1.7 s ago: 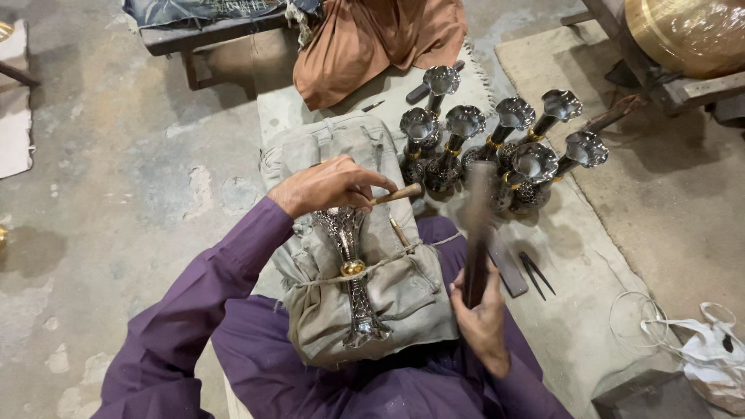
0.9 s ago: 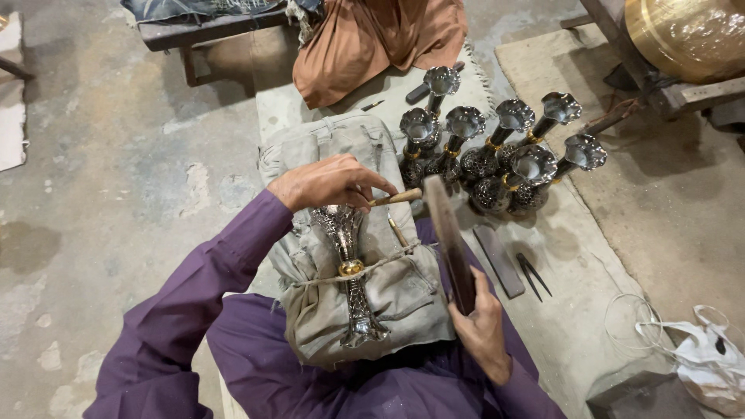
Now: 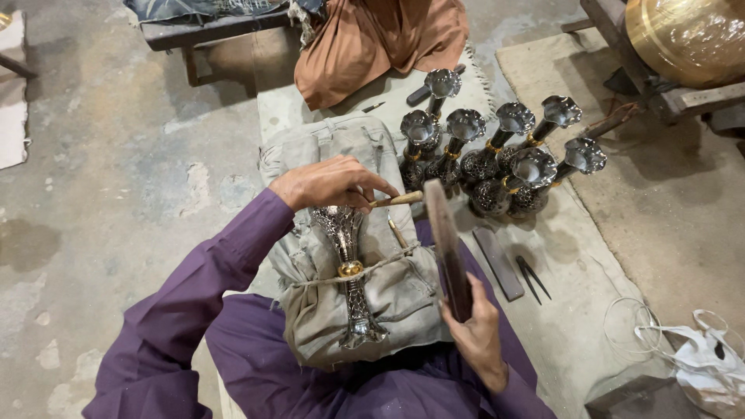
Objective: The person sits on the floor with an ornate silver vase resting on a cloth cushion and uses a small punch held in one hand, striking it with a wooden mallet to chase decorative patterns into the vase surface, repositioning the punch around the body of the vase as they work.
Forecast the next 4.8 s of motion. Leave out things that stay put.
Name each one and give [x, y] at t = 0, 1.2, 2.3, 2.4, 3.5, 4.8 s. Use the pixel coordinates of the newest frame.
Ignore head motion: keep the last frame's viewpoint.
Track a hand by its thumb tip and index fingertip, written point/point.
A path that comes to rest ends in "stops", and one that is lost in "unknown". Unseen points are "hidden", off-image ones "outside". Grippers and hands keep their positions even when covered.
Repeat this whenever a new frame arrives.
long wooden mallet stick: [447, 250] [468, 234] [478, 247] [458, 221] [417, 153] [442, 146]
small chasing punch: [397, 200] [399, 190] [328, 165] [334, 169] [333, 177] [336, 171]
left hand: [368, 211]/[397, 193] [370, 209]/[397, 185] [345, 189]/[319, 150] [348, 191]/[329, 157] stops
right hand: [439, 305]/[456, 275] [444, 286]/[464, 259] [414, 294]/[416, 271] [416, 282]/[420, 262] [450, 170]/[429, 130] [457, 146]/[440, 116]

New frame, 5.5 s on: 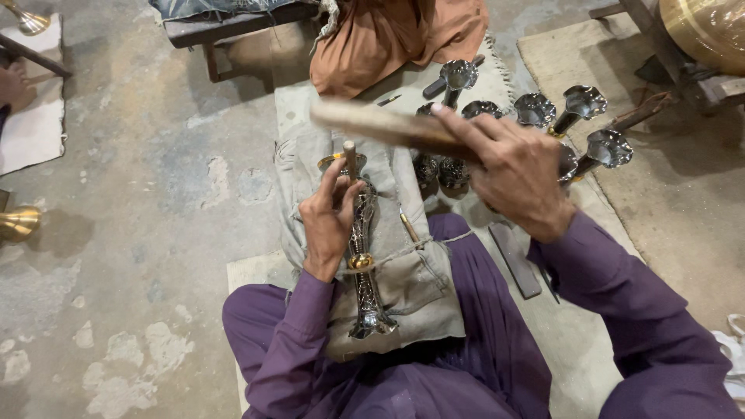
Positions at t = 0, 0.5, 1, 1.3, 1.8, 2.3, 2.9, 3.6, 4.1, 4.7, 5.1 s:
long wooden mallet stick: [442, 137] [442, 165] [385, 335] [364, 356] [438, 184] [432, 151] [456, 139] [422, 139] [424, 129] [432, 126] [457, 129]
small chasing punch: [352, 163] [330, 176] [272, 211] [289, 203] [335, 172] [350, 179] [347, 177] [342, 177] [341, 175] [345, 171] [349, 175]
left hand: [359, 184]/[344, 156] [343, 184]/[326, 163] [293, 221]/[266, 202] [310, 214]/[284, 193] [355, 183]/[330, 157] [362, 190]/[340, 164] [361, 187]/[341, 166] [360, 188]/[334, 168] stops
right hand: [467, 141]/[448, 109] [467, 183]/[458, 148] [409, 331]/[394, 314] [384, 341]/[378, 331] [455, 234]/[455, 184] [458, 162]/[436, 116] [468, 129]/[423, 114] [453, 135]/[408, 110] [457, 131]/[412, 98] stops

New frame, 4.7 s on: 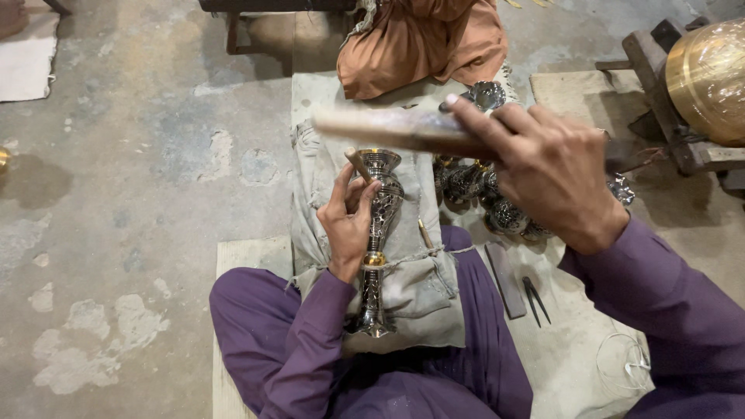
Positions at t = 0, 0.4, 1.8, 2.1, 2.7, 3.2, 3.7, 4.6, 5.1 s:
long wooden mallet stick: [468, 139] [488, 146] [453, 162] [487, 185] [472, 203] [459, 234] [472, 213] [468, 224] [479, 224]
small chasing punch: [361, 168] [363, 172] [355, 174] [351, 153] [413, 176] [416, 181] stops
left hand: [374, 186]/[355, 158] [373, 187]/[351, 159] [365, 188]/[346, 160] [360, 178]/[350, 142] [391, 197]/[415, 167] [392, 199]/[415, 174] [392, 199]/[414, 172] [390, 202]/[414, 178] [389, 201]/[415, 180]
right hand: [491, 142]/[458, 107] [487, 143]/[456, 109] [457, 162]/[432, 126] [445, 237]/[454, 211] [462, 248]/[483, 217] [465, 259]/[472, 220] [495, 247]/[502, 210] [490, 264]/[500, 224] [491, 259]/[507, 222]

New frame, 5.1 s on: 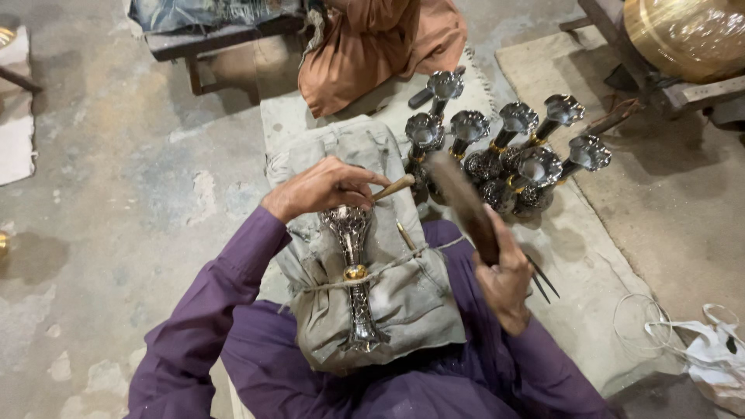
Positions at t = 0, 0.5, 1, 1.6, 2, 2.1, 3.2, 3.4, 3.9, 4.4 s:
long wooden mallet stick: [468, 212] [478, 213] [478, 213] [436, 229] [457, 199] [509, 201] [461, 158] [444, 173] [437, 163] [426, 160]
small chasing punch: [392, 189] [392, 189] [393, 189] [392, 180] [395, 184] [399, 190] [347, 198] [351, 202] stops
left hand: [370, 209]/[392, 183] [369, 209]/[390, 184] [369, 210]/[390, 184] [369, 201]/[386, 173] [372, 206]/[393, 179] [378, 208]/[397, 181] [361, 211]/[339, 184] stops
right hand: [487, 244]/[493, 205] [477, 240]/[490, 208] [466, 242]/[485, 206] [454, 258]/[445, 212] [481, 232]/[485, 197] [475, 231]/[494, 214] [476, 210]/[484, 166] [483, 197]/[465, 159] [460, 169]/[419, 148] [445, 162]/[405, 137]

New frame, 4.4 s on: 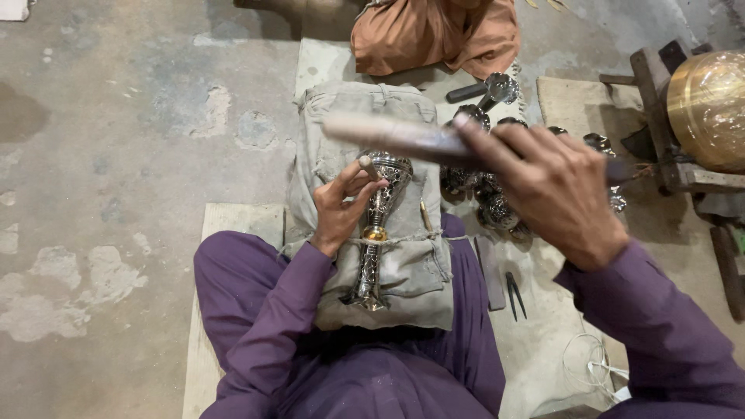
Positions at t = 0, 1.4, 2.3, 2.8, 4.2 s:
right hand: [487, 158]/[464, 119] [515, 160]/[475, 117] [490, 154]/[467, 117] [498, 156]/[472, 114] [500, 169]/[477, 133]

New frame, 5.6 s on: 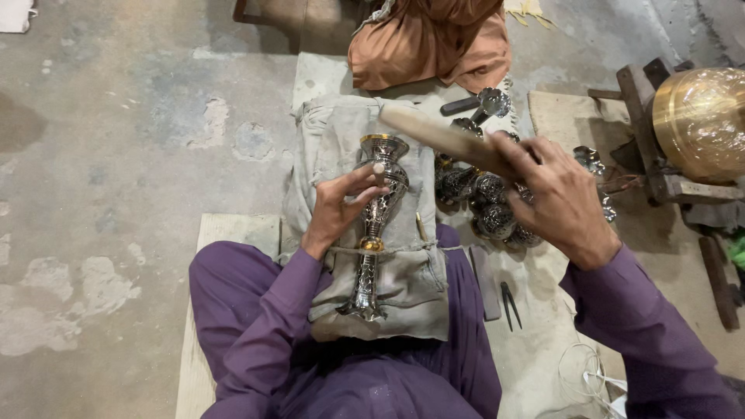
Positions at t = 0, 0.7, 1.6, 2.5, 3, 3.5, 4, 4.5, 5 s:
long wooden mallet stick: [477, 151] [461, 155] [465, 155] [484, 170] [487, 177] [495, 186] [489, 185] [485, 176] [470, 161]
small chasing punch: [380, 173] [381, 175] [383, 175] [388, 174] [390, 174] [391, 172] [398, 168] [386, 174] [394, 169]
left hand: [383, 188]/[381, 157] [380, 188]/[380, 161] [382, 189]/[381, 161] [378, 189]/[385, 161] [382, 192]/[388, 162] [381, 190]/[388, 161] [386, 191]/[398, 157] [380, 187]/[384, 161] [383, 188]/[390, 160]
right hand: [512, 186]/[495, 133] [497, 185]/[493, 136] [498, 181]/[498, 133] [511, 174]/[508, 143] [511, 182]/[512, 151] [508, 185]/[514, 155] [505, 188]/[484, 158] [498, 179]/[480, 152] [497, 196]/[489, 147]

